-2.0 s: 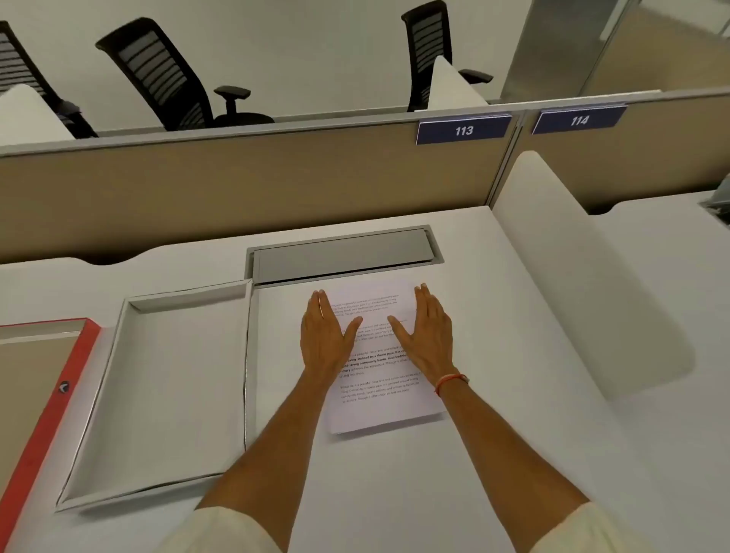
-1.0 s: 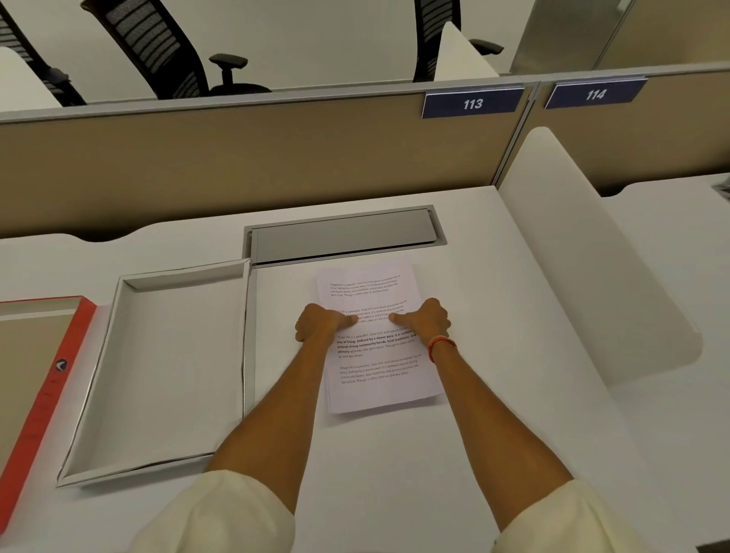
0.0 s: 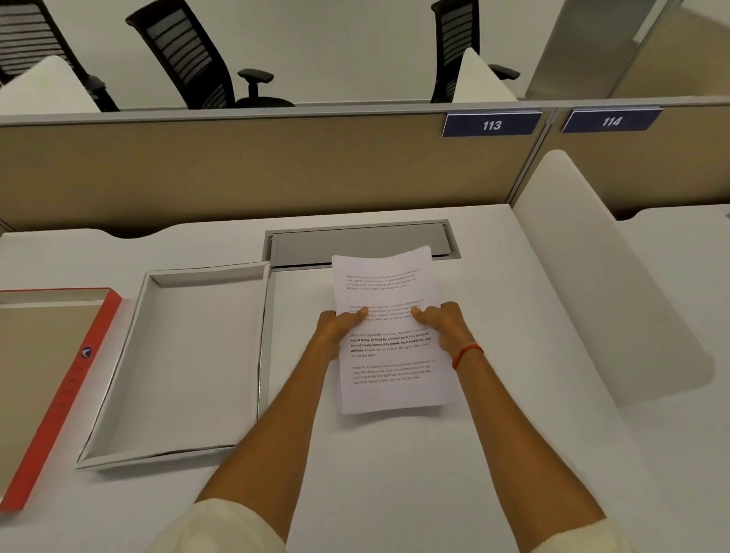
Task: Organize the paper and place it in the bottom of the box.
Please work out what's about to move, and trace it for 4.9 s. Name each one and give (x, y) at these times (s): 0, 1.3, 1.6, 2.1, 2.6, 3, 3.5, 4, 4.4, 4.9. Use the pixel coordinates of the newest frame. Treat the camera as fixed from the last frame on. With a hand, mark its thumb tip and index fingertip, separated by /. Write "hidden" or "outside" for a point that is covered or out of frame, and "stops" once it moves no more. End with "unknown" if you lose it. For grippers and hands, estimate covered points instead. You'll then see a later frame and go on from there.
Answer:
stack of printed white paper: (389, 330) (404, 281) (403, 278) (389, 251) (321, 265) (236, 287) (188, 315) (198, 338) (203, 342) (205, 345)
left hand: (369, 311)/(359, 316) (375, 293)/(354, 273) (363, 287)/(355, 272) (342, 245)/(335, 234) (265, 244)/(267, 236) (172, 268)/(180, 264) (129, 300)/(137, 294) (145, 326)/(151, 324) (151, 335)/(156, 332) (156, 337)/(160, 340)
right hand: (408, 309)/(423, 312) (436, 285)/(448, 267) (438, 281)/(446, 268) (429, 245)/(437, 232) (359, 245)/(356, 243) (266, 268)/(271, 266) (207, 298)/(225, 297) (211, 322)/(232, 319) (213, 326)/(232, 325) (221, 333)/(235, 333)

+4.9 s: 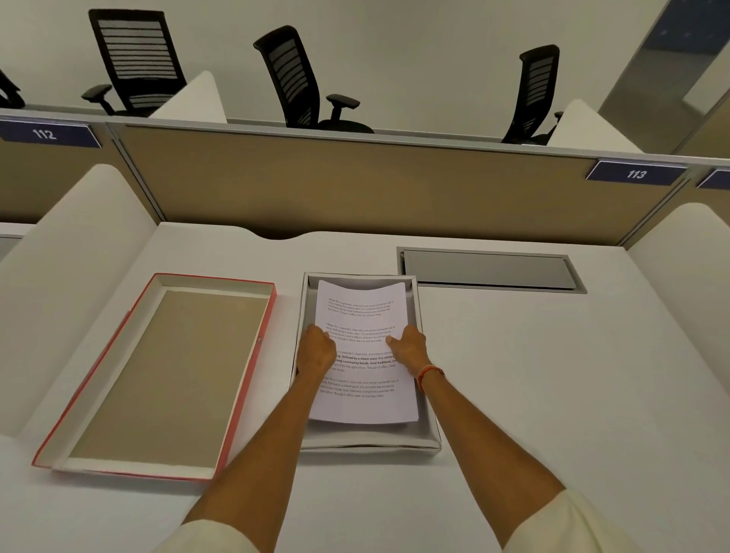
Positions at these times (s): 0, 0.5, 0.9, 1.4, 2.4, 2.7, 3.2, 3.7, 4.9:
left hand: (326, 335)/(324, 338) (328, 343)/(330, 349) (330, 336)/(322, 334) (318, 330)/(315, 335) (327, 336)/(325, 339) (335, 355)/(341, 360) (330, 382)/(351, 374) (319, 380)/(341, 376) (318, 363)/(336, 367)
right hand: (390, 338)/(395, 340) (392, 339)/(396, 339) (398, 341)/(409, 336) (410, 335)/(412, 333) (395, 291)/(397, 297) (374, 276)/(378, 286) (363, 281)/(362, 289) stops

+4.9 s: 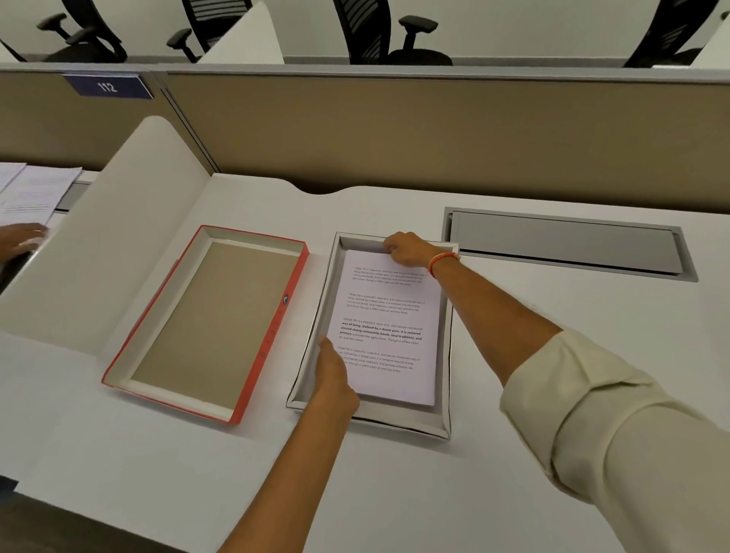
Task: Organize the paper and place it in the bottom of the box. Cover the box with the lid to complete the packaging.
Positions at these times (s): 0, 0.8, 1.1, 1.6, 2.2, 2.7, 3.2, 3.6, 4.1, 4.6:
red-edged cardboard box lid: (214, 319) (214, 319) (214, 319) (229, 323) (207, 314) (216, 307) (247, 307) (295, 311) (327, 310) (351, 308)
left hand: (326, 334)/(350, 338) (242, 273)/(248, 273) (201, 281)/(195, 272) (163, 323)/(149, 320) (128, 301)/(127, 295) (160, 283)/(152, 267) (227, 283)/(204, 254) (298, 275)/(286, 255) (287, 295)/(292, 325) (294, 299)/(296, 301)
right hand: (394, 251)/(389, 257) (350, 276)/(350, 280) (309, 294)/(311, 285) (250, 341)/(275, 328) (258, 359)/(270, 337) (270, 356)/(281, 347) (283, 264)/(281, 276) (287, 235)/(300, 239) (331, 255)/(366, 245) (397, 259)/(413, 260)

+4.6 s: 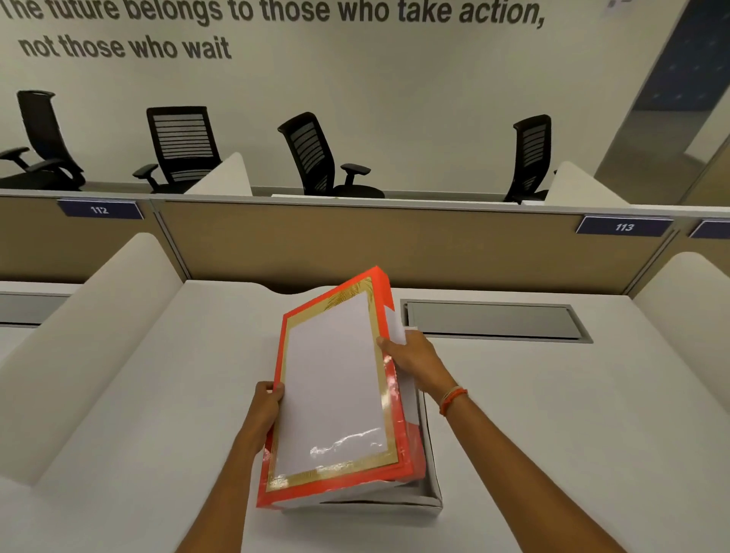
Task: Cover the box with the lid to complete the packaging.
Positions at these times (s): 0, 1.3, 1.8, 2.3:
red-edged cardboard box lid: (334, 390) (364, 410) stops
left hand: (280, 386)/(280, 389) (315, 392)/(303, 372) (317, 395)/(309, 370) (336, 413)/(319, 399)
right hand: (378, 335)/(389, 337) (418, 391)/(427, 368) (415, 404)/(418, 369) (422, 408)/(424, 375)

